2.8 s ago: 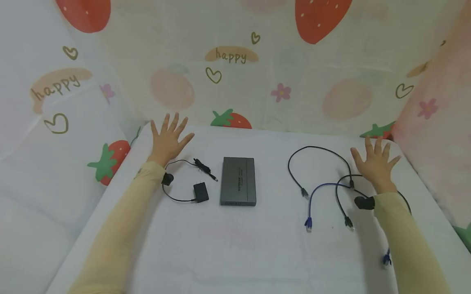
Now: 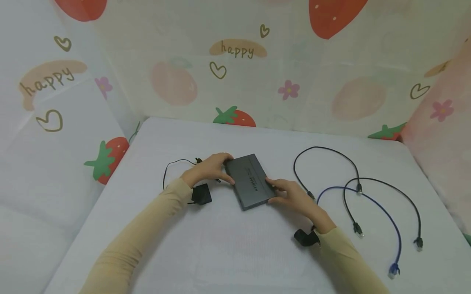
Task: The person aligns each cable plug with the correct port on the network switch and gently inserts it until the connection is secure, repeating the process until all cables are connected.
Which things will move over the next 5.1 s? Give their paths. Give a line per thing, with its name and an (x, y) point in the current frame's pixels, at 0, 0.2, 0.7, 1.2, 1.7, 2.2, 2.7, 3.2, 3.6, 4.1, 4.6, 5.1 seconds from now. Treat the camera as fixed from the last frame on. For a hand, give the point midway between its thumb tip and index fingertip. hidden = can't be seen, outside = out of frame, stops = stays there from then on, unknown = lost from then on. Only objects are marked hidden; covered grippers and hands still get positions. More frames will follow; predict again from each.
dark gray network switch: (250, 181) (252, 182) (254, 183) (256, 184) (253, 183) (253, 183) (253, 183) (254, 182) (256, 180) (258, 178) stops
left hand: (232, 169) (232, 171) (233, 175) (234, 179) (209, 170) (211, 172) (217, 172) (217, 172) (222, 175) (238, 185) (249, 186) (253, 185)
right hand: (263, 187) (266, 186) (271, 185) (275, 184) (273, 189) (268, 192) (265, 193) (265, 192) (267, 187) (269, 184) (271, 181) (271, 180)

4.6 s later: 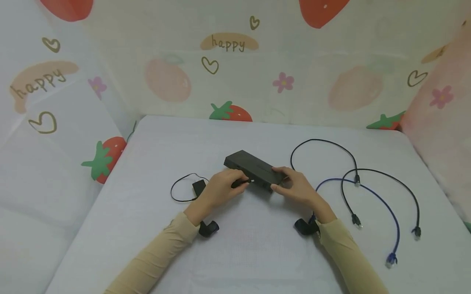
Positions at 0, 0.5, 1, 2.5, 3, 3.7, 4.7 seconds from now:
left hand: (244, 181) (249, 180) (255, 185) (260, 186) (255, 187) stops

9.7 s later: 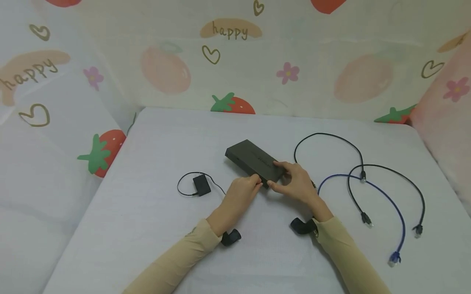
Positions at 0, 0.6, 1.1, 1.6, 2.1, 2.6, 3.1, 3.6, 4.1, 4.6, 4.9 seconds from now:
black power adapter with cord: (202, 185) (201, 185) (200, 187) (194, 197) stops
left hand: (257, 181) (258, 180) (255, 178) (233, 156) (231, 155) (229, 159) (234, 155) (233, 155) (235, 153) (236, 151) (239, 150)
right hand: (267, 171) (266, 170) (267, 171) (266, 171) (264, 173) (261, 175) (276, 171) (276, 173) (275, 179) (268, 187) (264, 190)

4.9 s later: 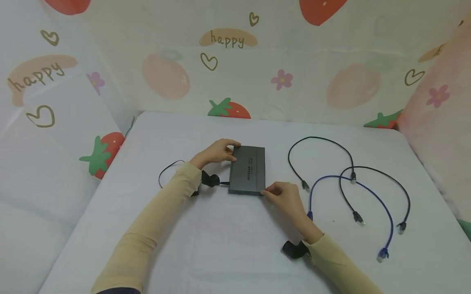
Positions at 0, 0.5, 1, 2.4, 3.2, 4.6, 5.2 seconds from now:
left hand: (235, 152) (234, 151) (232, 179) (232, 180) (229, 175) (227, 168) (227, 183)
right hand: (259, 190) (259, 182) (263, 148) (260, 152) (267, 160) (270, 176) (264, 177)

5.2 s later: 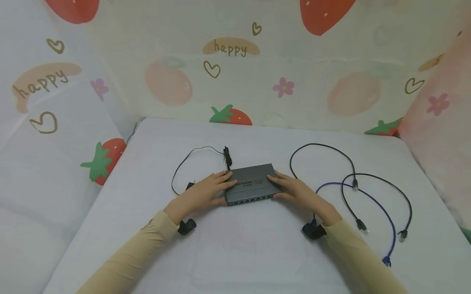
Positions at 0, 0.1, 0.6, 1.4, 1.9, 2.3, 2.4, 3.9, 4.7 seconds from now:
black ethernet cable: (316, 144) (316, 144) (316, 144) (316, 144) (316, 144) (315, 143) (315, 142) (307, 154) (326, 238)
right hand: (266, 184) (267, 183) (268, 178) (313, 174) (346, 178) (345, 181) (343, 181) (320, 166) (288, 175)

